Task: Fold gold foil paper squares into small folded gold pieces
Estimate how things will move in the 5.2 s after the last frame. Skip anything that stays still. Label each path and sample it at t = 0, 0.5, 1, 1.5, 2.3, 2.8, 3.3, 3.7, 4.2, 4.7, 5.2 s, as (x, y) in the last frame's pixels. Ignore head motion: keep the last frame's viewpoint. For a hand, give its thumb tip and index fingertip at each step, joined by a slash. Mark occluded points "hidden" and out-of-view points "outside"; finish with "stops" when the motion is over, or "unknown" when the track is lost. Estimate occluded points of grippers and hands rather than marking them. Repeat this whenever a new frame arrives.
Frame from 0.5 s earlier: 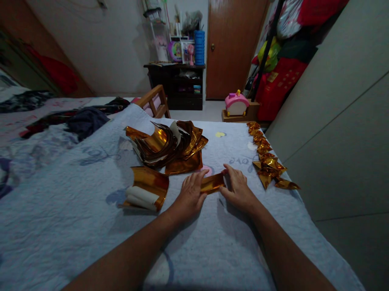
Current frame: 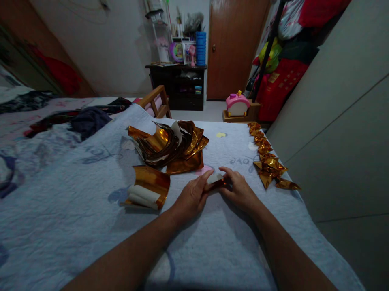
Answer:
left hand: (204, 194)/(212, 171) (207, 191)/(205, 166) (210, 187)/(210, 176) (210, 183)/(208, 183) (210, 183)/(208, 181) (212, 184)/(209, 182) (212, 182)/(210, 184) (214, 190)/(214, 185) (215, 190)/(214, 189) (208, 183)/(199, 174) (211, 187)/(213, 179)
right hand: (223, 188)/(218, 170) (221, 185)/(217, 180) (218, 183)/(213, 183) (221, 183)/(218, 181) (220, 183)/(216, 182) (229, 178)/(223, 175) (227, 177)/(226, 176) (219, 188)/(217, 178) (213, 186)/(213, 179) (223, 176)/(221, 176) (224, 183)/(217, 182)

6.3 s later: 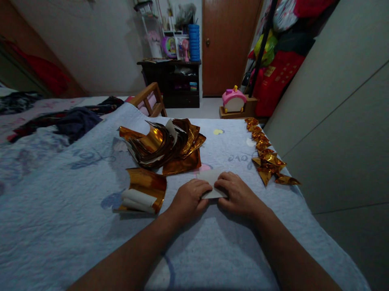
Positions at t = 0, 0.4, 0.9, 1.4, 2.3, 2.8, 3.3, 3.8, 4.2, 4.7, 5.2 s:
gold foil paper square with white back: (213, 184) (212, 181) (211, 181) (212, 181) (213, 173) (211, 174) (210, 175) (210, 175) (209, 175) stops
left hand: (211, 198)/(216, 193) (209, 185)/(211, 191) (207, 187)/(204, 179) (206, 188)/(203, 182) (208, 180)/(204, 170) (208, 176)/(209, 174) (207, 176)/(208, 173) (207, 176)/(208, 174) (206, 175)/(208, 173) (204, 173)/(206, 171) (205, 174)/(207, 169)
right hand: (221, 197)/(215, 194) (221, 183)/(219, 189) (221, 183)/(221, 186) (221, 182)/(221, 176) (221, 179)/(221, 178) (221, 178)/(224, 169) (220, 179)/(220, 179) (220, 179)/(220, 180) (219, 179)/(220, 180) (220, 180)/(223, 181) (220, 179)/(222, 176)

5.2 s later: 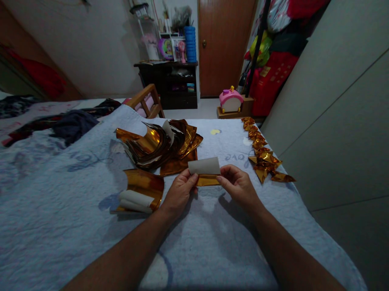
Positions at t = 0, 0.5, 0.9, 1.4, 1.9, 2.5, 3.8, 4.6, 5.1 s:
left hand: (202, 173)/(204, 169) (203, 174)/(204, 169) (204, 175)/(206, 169) (204, 174)/(207, 171) (206, 178)/(207, 172) (207, 179)/(208, 172) (209, 178)/(209, 172) (203, 177)/(201, 177) (205, 182)/(204, 182)
right hand: (216, 178)/(218, 175) (216, 178)/(216, 180) (217, 175)/(217, 181) (217, 176)/(218, 180) (215, 176)/(218, 180) (215, 175)/(217, 180) (214, 178)/(214, 181) (212, 180)/(210, 182) (211, 180)/(211, 183)

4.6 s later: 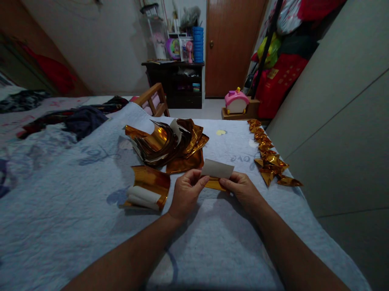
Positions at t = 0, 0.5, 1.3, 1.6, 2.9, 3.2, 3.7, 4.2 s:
left hand: (210, 176)/(208, 177) (211, 181)/(211, 182) (209, 183)/(213, 182) (207, 178)/(209, 179) (204, 173)/(207, 177) stops

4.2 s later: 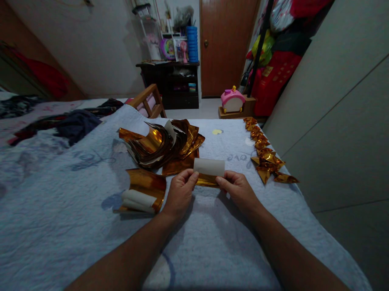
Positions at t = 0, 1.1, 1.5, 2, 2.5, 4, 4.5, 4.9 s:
gold foil paper square with white back: (208, 172) (209, 181) stops
left hand: (200, 172)/(200, 178) (198, 183)/(199, 170) (199, 183)/(200, 182) (199, 182)/(199, 184) (198, 182)/(199, 185) (199, 182)/(198, 178) (207, 188)/(209, 190) (207, 193)/(211, 189)
right hand: (216, 178)/(215, 184) (221, 180)/(222, 177) (220, 181)/(218, 180) (218, 182)/(219, 178) (218, 182)/(219, 181) stops

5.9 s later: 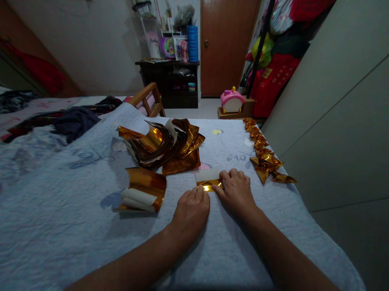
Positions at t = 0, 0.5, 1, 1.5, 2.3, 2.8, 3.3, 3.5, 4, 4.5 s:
left hand: (201, 201)/(207, 199) (205, 194)/(206, 193) (205, 188)/(206, 189) (203, 185)/(204, 188) (206, 183)/(210, 184) (206, 191)/(211, 192) (208, 192)/(212, 193) (208, 189)/(211, 192) (209, 187)/(208, 190) (208, 186)/(207, 189)
right hand: (214, 185)/(221, 180) (224, 182)/(226, 176) (220, 188)/(215, 183) (221, 181)/(216, 184) (215, 184)/(214, 186) (214, 192)/(210, 192) (213, 192)/(212, 195) (213, 188)/(212, 194) (214, 187)/(216, 193) (213, 189)/(216, 192)

